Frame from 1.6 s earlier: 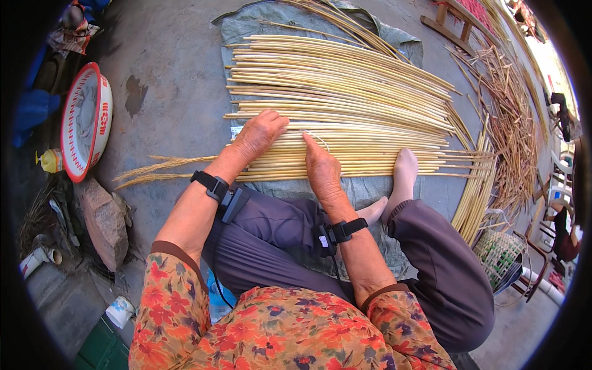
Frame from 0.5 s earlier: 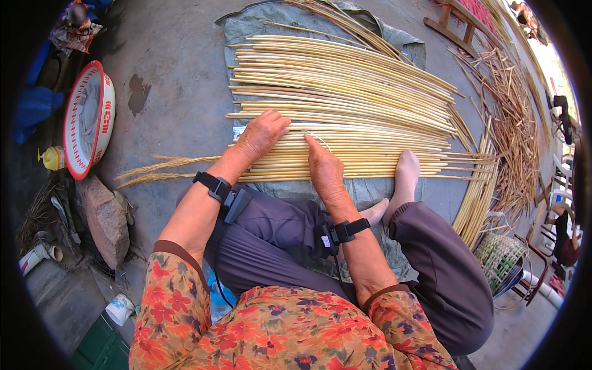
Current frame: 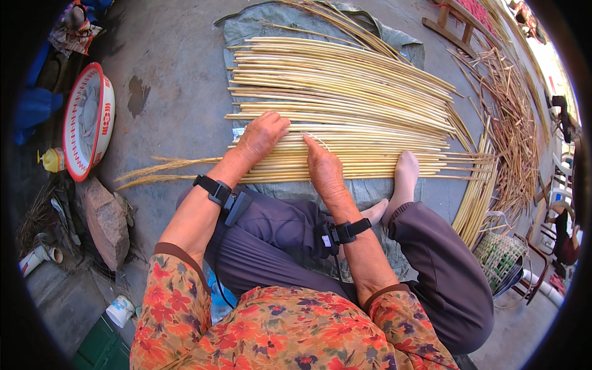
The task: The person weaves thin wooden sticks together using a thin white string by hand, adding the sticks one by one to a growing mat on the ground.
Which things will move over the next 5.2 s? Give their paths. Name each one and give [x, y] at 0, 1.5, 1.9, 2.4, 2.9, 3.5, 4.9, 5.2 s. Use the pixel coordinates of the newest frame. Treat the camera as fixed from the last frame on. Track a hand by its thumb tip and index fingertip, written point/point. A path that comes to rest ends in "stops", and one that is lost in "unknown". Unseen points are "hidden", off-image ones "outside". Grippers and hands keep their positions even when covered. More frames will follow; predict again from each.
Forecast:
thin white string with needle: [320, 142] [303, 137] [301, 140] [300, 143] [300, 139] [302, 144] [303, 137] [341, 81]
right hand: [311, 152]/[307, 138] [303, 142]/[300, 139] [302, 138]/[295, 143] [302, 142]/[297, 145] [301, 133]/[296, 141] [304, 125]/[302, 135] [322, 59]/[318, 67] outside

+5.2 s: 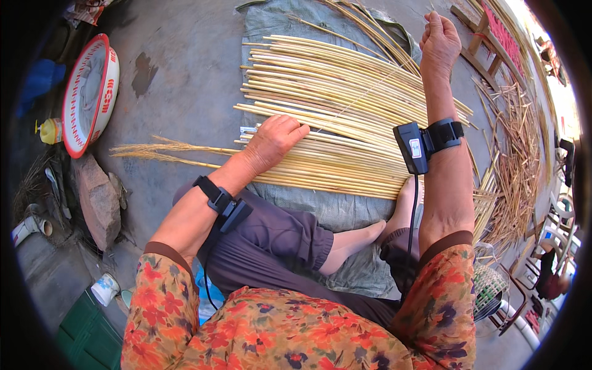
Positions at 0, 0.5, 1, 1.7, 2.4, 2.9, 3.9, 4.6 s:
thin white string with needle: [363, 95] [336, 116] [334, 115] [333, 140] [343, 161] [324, 153] [317, 142] [314, 137]
left hand: [294, 141]/[303, 131] [296, 143]/[305, 129] [300, 145]/[308, 129] [298, 140]/[302, 129] [293, 120]/[295, 117] [295, 129]/[294, 124] stops
right hand: [421, 12]/[414, 15] [325, 129]/[327, 124] [343, 89]/[339, 99] [349, 128]/[344, 143] [377, 174]/[374, 169] [325, 151]/[321, 142] [319, 148]/[322, 148] [314, 149]/[317, 140]

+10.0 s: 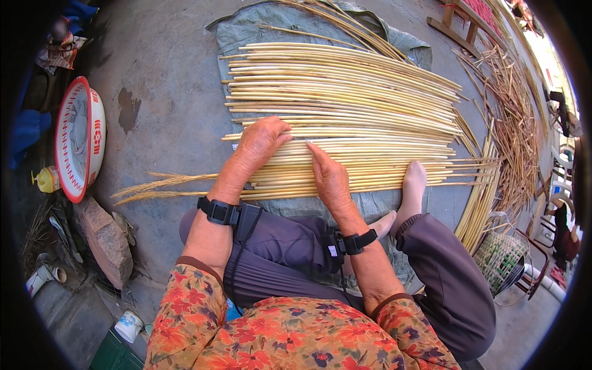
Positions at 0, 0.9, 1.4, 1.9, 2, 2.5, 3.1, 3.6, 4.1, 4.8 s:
thin white string with needle: [306, 142] [307, 142] [307, 141] [309, 143] [308, 143] [304, 143] [306, 143] [312, 164] [314, 158] [308, 121]
right hand: [312, 158]/[310, 145] [312, 158]/[310, 146] [312, 158]/[310, 146] [311, 154]/[309, 146] [310, 154]/[309, 147] [309, 148]/[307, 143] [311, 138]/[303, 149] [316, 129]/[311, 144] [319, 129]/[311, 138] [318, 62]/[314, 72]

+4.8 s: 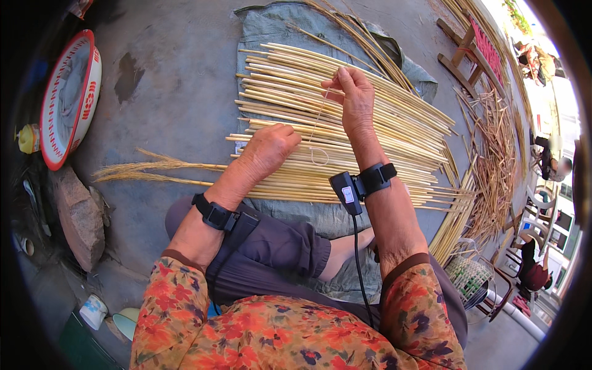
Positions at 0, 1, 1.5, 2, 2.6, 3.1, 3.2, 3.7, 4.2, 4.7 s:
thin white string with needle: [315, 129] [319, 130] [326, 123] [325, 120] [320, 169] [318, 159] [316, 158] [308, 150] stops
thin pale wooden stick: [337, 150] [341, 142] [339, 142] [343, 144] [358, 161] stops
thin pale wooden stick: hidden hidden hidden hidden [350, 142] [350, 142] [350, 142] [347, 144] [348, 150] [345, 152]
left hand: [293, 146]/[293, 144] [296, 147]/[303, 138] [297, 147]/[304, 136] [297, 149]/[304, 137] [291, 127]/[293, 126] [288, 129]/[290, 128] [286, 128]/[288, 125] [286, 134]/[292, 125] [285, 137]/[291, 132] [293, 142]/[298, 132]
right hand: [338, 76]/[331, 84] [329, 128]/[325, 120] [340, 103]/[333, 110] [341, 96]/[334, 104] [335, 191]/[331, 191] [332, 171]/[328, 169] [326, 169]/[323, 170] [316, 151]/[313, 155] [315, 156]/[314, 159] [308, 161]/[308, 155]

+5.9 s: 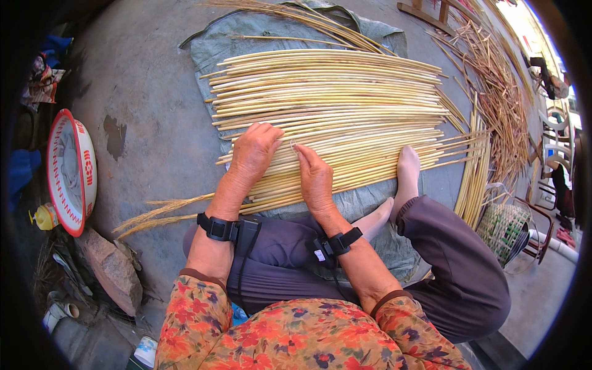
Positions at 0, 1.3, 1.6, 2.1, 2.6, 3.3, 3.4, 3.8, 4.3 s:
thin white string with needle: [293, 145] [295, 150] [296, 148] hidden hidden [310, 158] [309, 159] [295, 143] [307, 111]
thin pale wooden stick: [330, 136] [330, 134] [330, 131] [342, 119] [340, 123] [330, 118] [329, 118] [325, 123] [323, 120]
right hand: [298, 153]/[297, 146] [296, 146]/[294, 150] [298, 144]/[294, 148] [292, 127]/[291, 143] [296, 125]/[294, 134] [293, 121]/[300, 120] [292, 116]/[298, 117] [309, 70]/[307, 77] [311, 91]/[309, 82]

